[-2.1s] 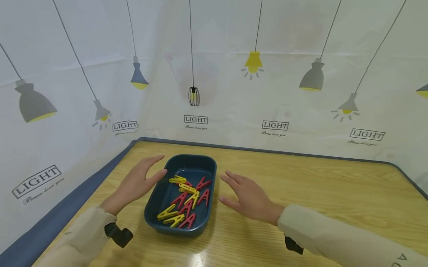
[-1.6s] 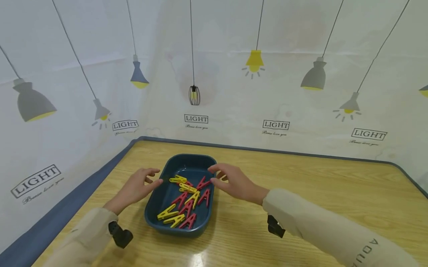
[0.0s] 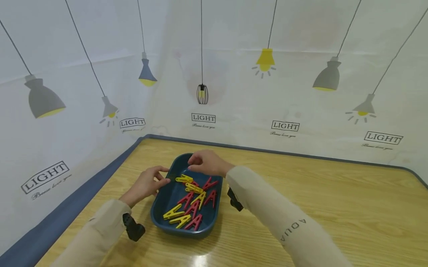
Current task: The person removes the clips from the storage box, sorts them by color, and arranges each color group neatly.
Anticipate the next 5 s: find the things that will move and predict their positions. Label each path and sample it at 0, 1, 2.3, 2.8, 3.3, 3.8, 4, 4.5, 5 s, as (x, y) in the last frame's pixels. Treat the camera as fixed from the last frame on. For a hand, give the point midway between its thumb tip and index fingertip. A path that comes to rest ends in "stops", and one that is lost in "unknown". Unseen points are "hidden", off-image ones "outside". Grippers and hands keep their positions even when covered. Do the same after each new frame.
yellow clothespin: (185, 179) (185, 179) (184, 181) (183, 177) (183, 168) (214, 158) (228, 152) (242, 169) (237, 184)
right hand: (191, 165) (178, 162) (186, 178) (186, 176) (187, 167) (217, 156) (230, 153) (243, 167) (238, 180)

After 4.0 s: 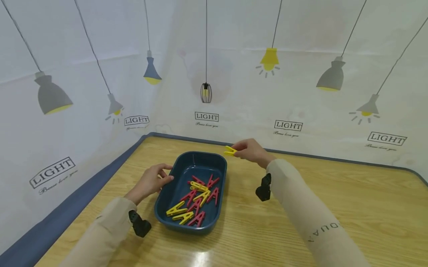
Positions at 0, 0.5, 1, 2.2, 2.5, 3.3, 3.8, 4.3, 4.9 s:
yellow clothespin: (231, 151) (245, 167) (239, 182) stops
right hand: (233, 152) (245, 166) (240, 178) (244, 177) (241, 179) (242, 175) (241, 176) stops

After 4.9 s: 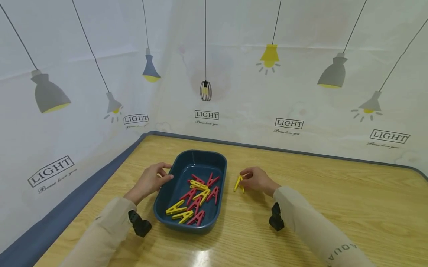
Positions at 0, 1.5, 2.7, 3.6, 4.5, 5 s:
yellow clothespin: (199, 185) (199, 185) (196, 186) (196, 185) (209, 170) (247, 180)
right hand: (240, 177) (198, 177) (195, 182) (194, 180) (210, 163) (243, 171)

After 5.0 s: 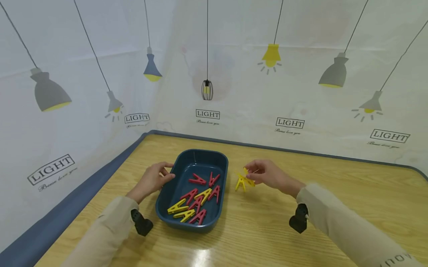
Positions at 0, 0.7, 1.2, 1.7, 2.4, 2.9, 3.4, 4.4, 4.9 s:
yellow clothespin: (248, 179) (256, 191) (256, 188) (255, 187) (258, 188) (258, 188) (257, 188) (258, 186) (259, 185)
right hand: (244, 171) (252, 181) (254, 180) (256, 184) (258, 184) (261, 181) (261, 183) (261, 178) (258, 179)

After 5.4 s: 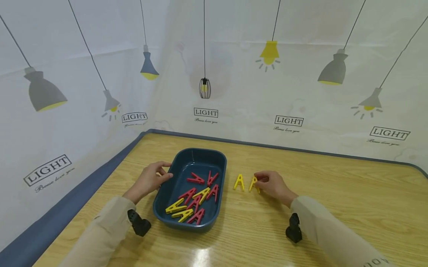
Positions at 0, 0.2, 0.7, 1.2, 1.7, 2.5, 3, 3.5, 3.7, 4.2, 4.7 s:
right hand: (254, 177) (253, 176) (253, 176) (252, 171) (230, 169) (200, 180) (196, 183) (198, 191) (198, 192) stops

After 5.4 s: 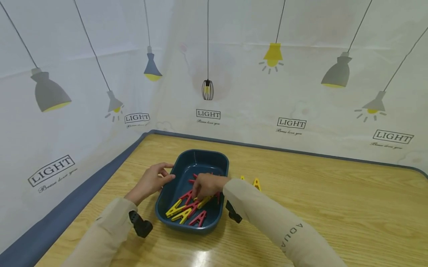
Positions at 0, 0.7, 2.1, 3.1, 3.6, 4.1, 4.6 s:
yellow clothespin: (204, 200) (200, 193) (267, 182) (273, 190) stops
right hand: (197, 196) (194, 184) (261, 173) (267, 180) (270, 185) (271, 185) (275, 185)

